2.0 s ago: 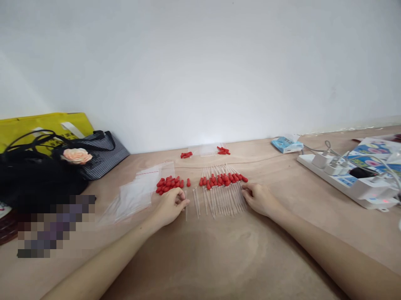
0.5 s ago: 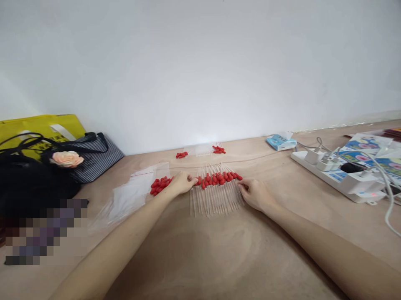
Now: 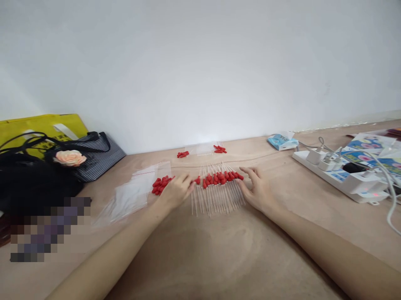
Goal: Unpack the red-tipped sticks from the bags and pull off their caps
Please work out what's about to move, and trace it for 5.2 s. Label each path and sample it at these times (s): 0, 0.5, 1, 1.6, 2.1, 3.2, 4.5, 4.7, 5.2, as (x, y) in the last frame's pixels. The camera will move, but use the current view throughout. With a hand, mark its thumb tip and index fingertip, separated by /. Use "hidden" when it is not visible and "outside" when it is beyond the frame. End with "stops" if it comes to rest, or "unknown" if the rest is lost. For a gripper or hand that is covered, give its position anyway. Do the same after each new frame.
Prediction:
red rubber cap: (192, 182) (206, 202) (206, 208) (201, 211) (171, 190) hidden (173, 199) stops
clear glass stick: (208, 189) (214, 202) (213, 208) (211, 210) (240, 186) (241, 193) hidden hidden hidden
red rubber cap: (198, 180) (198, 180) (198, 180) (198, 180) (198, 180) (197, 177) (202, 204) stops
clear glass stick: hidden (198, 171) (198, 171) (198, 171) (198, 171) hidden (209, 204) stops
left hand: (193, 183)/(193, 184) (202, 206)/(203, 205) (206, 210)/(208, 209) (195, 208)/(200, 209) (170, 193)/(174, 186) (199, 178)/(195, 181) (199, 208)/(198, 211) (200, 208)/(201, 208) (203, 209)/(209, 203)
right hand: (239, 181)/(238, 171) (216, 203)/(213, 198) (218, 208)/(214, 208) (223, 206)/(219, 207) (240, 184)/(236, 185) (245, 191)/(239, 183) (215, 207)/(209, 200) (217, 204)/(210, 202) (218, 206)/(210, 206)

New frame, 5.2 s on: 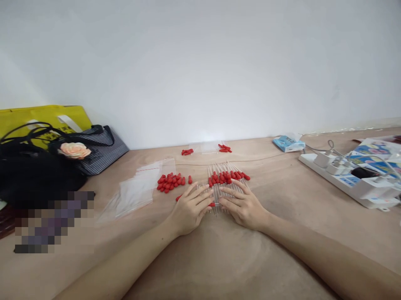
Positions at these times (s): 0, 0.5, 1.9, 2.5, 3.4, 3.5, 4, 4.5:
red rubber cap: (212, 204) (211, 211) (179, 189) hidden hidden hidden hidden hidden
clear glass stick: (218, 205) (219, 211) (212, 198) hidden hidden hidden hidden hidden
red rubber cap: (210, 181) (210, 181) (210, 181) (210, 181) (200, 168) (200, 172) (205, 197) (210, 204)
clear glass stick: hidden hidden (209, 170) (209, 170) (205, 159) (208, 168) (219, 196) (219, 203)
left hand: (209, 207)/(216, 201) (206, 210)/(213, 211) (181, 190)/(180, 190) (193, 200)/(195, 201) (200, 171)/(198, 174) (198, 176)/(198, 177) (202, 199)/(201, 201) (208, 206)/(209, 205)
right hand: (225, 205)/(217, 205) (229, 209)/(221, 210) (217, 195)/(216, 197) (211, 201)/(214, 196) (240, 185)/(236, 181) (238, 187)/(234, 177) (228, 199)/(229, 187) (220, 204)/(216, 202)

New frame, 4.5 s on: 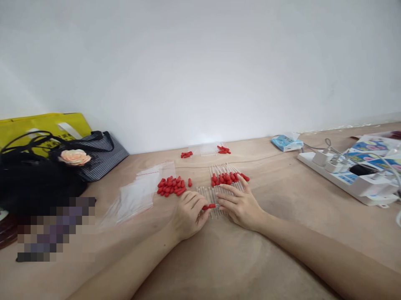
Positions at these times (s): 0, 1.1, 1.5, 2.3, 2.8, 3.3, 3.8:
red rubber cap: (210, 207) (210, 210) (195, 200) (185, 181) stops
clear glass stick: (219, 206) (217, 209) (221, 202) (196, 200) stops
left hand: (208, 209)/(209, 208) (206, 210)/(210, 213) (194, 201)/(198, 201) (186, 181)/(183, 182) (195, 217)/(196, 195) (201, 218)/(199, 192) (199, 218)/(199, 193)
right hand: (220, 206)/(216, 205) (222, 209)/(220, 210) (228, 203)/(224, 201) (196, 205)/(197, 208) (210, 188)/(212, 186) (210, 173)/(218, 172) (213, 171)/(218, 177)

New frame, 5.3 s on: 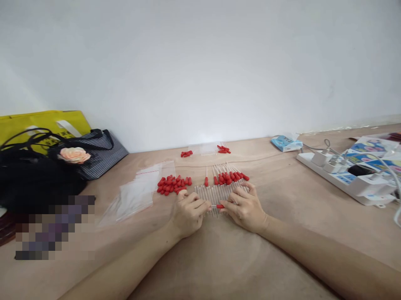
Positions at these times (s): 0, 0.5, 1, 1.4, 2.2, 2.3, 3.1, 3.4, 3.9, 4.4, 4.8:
red rubber cap: (220, 206) (221, 207) (247, 178) (248, 181) (249, 186) stops
clear glass stick: (212, 208) (213, 207) (177, 172) (189, 206) (194, 201) stops
red rubber cap: (246, 178) (246, 178) (246, 178) (246, 178) (246, 178) (245, 177) (219, 202) (219, 204) (218, 206) (234, 192) (257, 174)
clear glass stick: hidden hidden hidden (237, 170) (238, 170) (237, 169) (211, 203) (213, 204) (211, 207) (187, 195) (178, 204)
left hand: (209, 205)/(209, 207) (208, 205)/(208, 208) (176, 177)/(179, 178) (190, 199)/(191, 198) (194, 193)/(192, 196) (193, 193)/(192, 195) (209, 205)/(212, 197) (211, 206)/(214, 201) (212, 206)/(212, 206) (186, 197)/(190, 197) (185, 191)/(187, 193)
right hand: (221, 207)/(222, 205) (223, 206)/(225, 207) (244, 181)/(243, 183) (249, 186)/(251, 188) (243, 176)/(246, 180) (243, 176)/(246, 180) (229, 201)/(226, 205) (221, 206)/(218, 196) (220, 207)/(216, 204) (237, 192)/(230, 189) (253, 175)/(251, 175)

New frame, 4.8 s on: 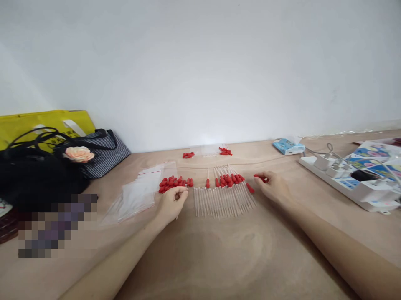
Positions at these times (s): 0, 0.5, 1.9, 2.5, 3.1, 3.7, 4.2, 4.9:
red rubber cap: (259, 177) (256, 181) hidden (253, 187) stops
clear glass stick: (179, 205) (192, 200) stops
red rubber cap: (241, 178) (241, 178) (236, 180) (218, 205) (218, 208) (218, 211) (231, 200) (258, 176)
clear glass stick: hidden (235, 171) (222, 178) (211, 206) (211, 209) (210, 211) (191, 199) (178, 204)
left hand: (187, 191)/(189, 194) (194, 193)/(191, 192) (194, 195)/(195, 184) (210, 207)/(213, 203) (210, 208)/(212, 209) (209, 211)/(212, 211) (193, 205)/(198, 205) (187, 197)/(186, 199)
right hand: (255, 178)/(253, 177) (249, 181)/(249, 183) (238, 182)/(237, 184) (223, 208)/(219, 202) (222, 210)/(220, 209) (223, 212)/(220, 213) (232, 203)/(226, 205) (253, 179)/(250, 178)

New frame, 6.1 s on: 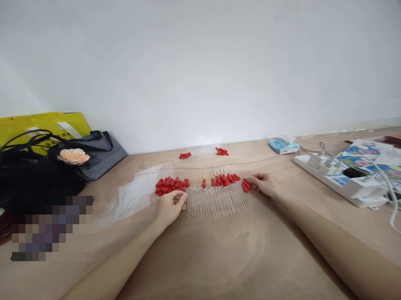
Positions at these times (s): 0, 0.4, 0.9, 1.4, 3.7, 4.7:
red rubber cap: (237, 178) (239, 177) (225, 176) (228, 195) (253, 168) (249, 181)
clear glass stick: (231, 170) (231, 170) (219, 172) (209, 200) hidden (185, 202)
left hand: (188, 195)/(187, 198) (184, 196)/(184, 199) (184, 198)/(185, 199) (193, 203)/(195, 191) unknown
right hand: (250, 178)/(248, 182) (231, 177)/(234, 180) (225, 175)/(229, 179) (231, 195)/(228, 195) (251, 173)/(250, 170) (251, 177)/(250, 179)

